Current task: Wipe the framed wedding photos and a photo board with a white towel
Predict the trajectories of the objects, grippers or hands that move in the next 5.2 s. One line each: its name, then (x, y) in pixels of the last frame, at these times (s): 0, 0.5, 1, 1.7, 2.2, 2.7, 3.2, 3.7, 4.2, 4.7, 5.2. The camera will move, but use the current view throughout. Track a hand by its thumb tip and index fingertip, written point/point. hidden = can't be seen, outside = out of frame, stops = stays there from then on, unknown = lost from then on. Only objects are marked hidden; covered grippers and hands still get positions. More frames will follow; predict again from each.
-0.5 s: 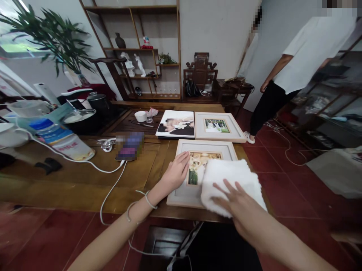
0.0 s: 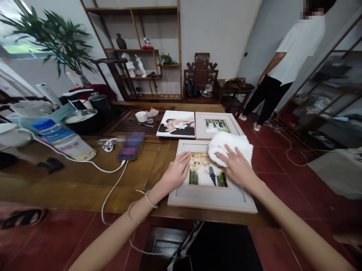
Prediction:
white towel: (231, 150) (237, 190) (230, 148) (231, 197) (225, 146) (221, 202) (216, 148) (215, 203) (210, 145) (214, 202) (213, 150)
left hand: (189, 164)/(194, 156) (189, 164)/(193, 155) (190, 164)/(193, 155) (189, 164)/(193, 156) (189, 164)/(193, 155) (188, 164)/(193, 156) (188, 164)/(193, 155) (187, 164)/(192, 156) (186, 165)/(195, 157) (186, 164)/(192, 155) (188, 161)/(188, 148)
right hand: (232, 167)/(216, 154) (245, 216)/(213, 199) (230, 165)/(215, 153) (239, 230)/(206, 208) (221, 162)/(207, 151) (237, 235)/(196, 219) (215, 165)/(199, 156) (228, 234)/(191, 222) (209, 162)/(193, 154) (227, 227)/(193, 225) (211, 170)/(194, 158)

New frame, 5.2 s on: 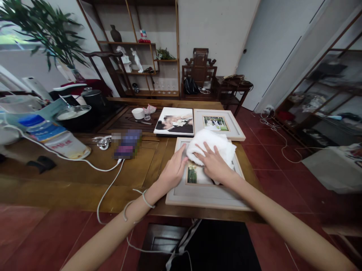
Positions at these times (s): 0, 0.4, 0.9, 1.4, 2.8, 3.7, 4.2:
white towel: (211, 148) (208, 180) (248, 152) (194, 143) (239, 196) (242, 202) (227, 144)
left hand: (186, 159)/(186, 145) (184, 158)/(185, 146) (190, 165)/(192, 155) (188, 164)/(191, 157) (187, 163)/(191, 153) stops
right hand: (210, 168)/(192, 156) (209, 207)/(186, 196) (259, 170)/(241, 154) (201, 155)/(185, 150) (251, 222)/(217, 203) (251, 232)/(215, 214) (226, 160)/(212, 148)

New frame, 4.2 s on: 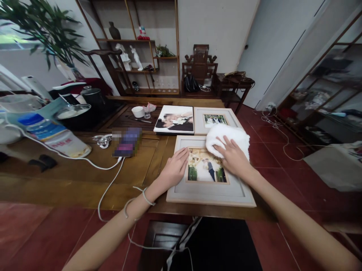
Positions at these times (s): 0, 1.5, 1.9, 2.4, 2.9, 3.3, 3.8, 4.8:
white towel: (228, 142) (232, 185) (219, 160) (219, 162) (217, 158) (215, 147) (214, 186) (213, 192)
right hand: (227, 158)/(213, 146) (238, 211)/(206, 198) (224, 180)/(202, 171) (221, 183)/(200, 175) (221, 178)/(199, 169) (214, 165)/(198, 158) (226, 210)/(194, 202) (225, 217)/(193, 211)

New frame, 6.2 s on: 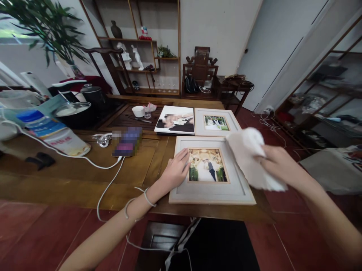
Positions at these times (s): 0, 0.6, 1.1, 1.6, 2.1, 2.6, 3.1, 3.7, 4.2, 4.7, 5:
white towel: (253, 158) (207, 141) (240, 131) (238, 170) (234, 157) (234, 161) (229, 173) (229, 169) (226, 162) (225, 163) (225, 205)
right hand: (260, 160)/(245, 156) (208, 152)/(195, 147) (243, 146)/(227, 135) (247, 191)/(221, 176) (238, 174)/(221, 158) (235, 178)/(216, 166) (236, 195)/(210, 179) (232, 191)/(208, 180) (227, 181)/(207, 169) (227, 183)/(206, 173) (239, 236)/(201, 222)

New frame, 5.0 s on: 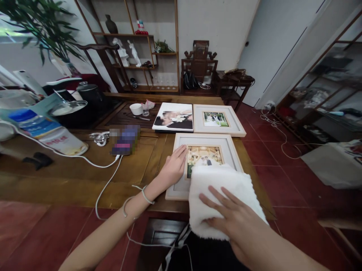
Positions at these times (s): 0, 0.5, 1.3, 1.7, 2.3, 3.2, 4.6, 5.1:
white towel: (225, 202) (223, 137) (219, 144) (214, 162) (214, 154) (213, 177) (230, 141) (240, 163)
right hand: (238, 233)/(200, 220) (219, 151)/(205, 141) (218, 160)/(200, 150) (215, 185)/(193, 176) (215, 173)/(195, 163) (210, 204)/(190, 192) (236, 152)/(217, 147) (241, 185)/(219, 173)

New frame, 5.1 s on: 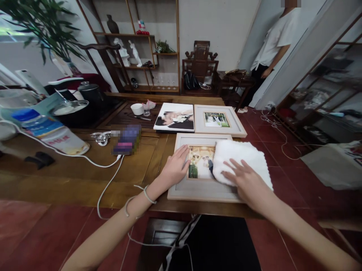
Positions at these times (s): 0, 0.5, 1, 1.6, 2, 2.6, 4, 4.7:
white towel: (242, 164) (231, 154) (230, 163) (226, 144) (229, 164) (226, 147) (220, 154) (218, 141)
right hand: (243, 186)/(221, 174) (232, 172)/(214, 159) (230, 182)/(211, 170) (226, 162)/(211, 149) (230, 185)/(209, 175) (225, 163)/(208, 153) (218, 171)/(200, 162) (215, 158)/(200, 147)

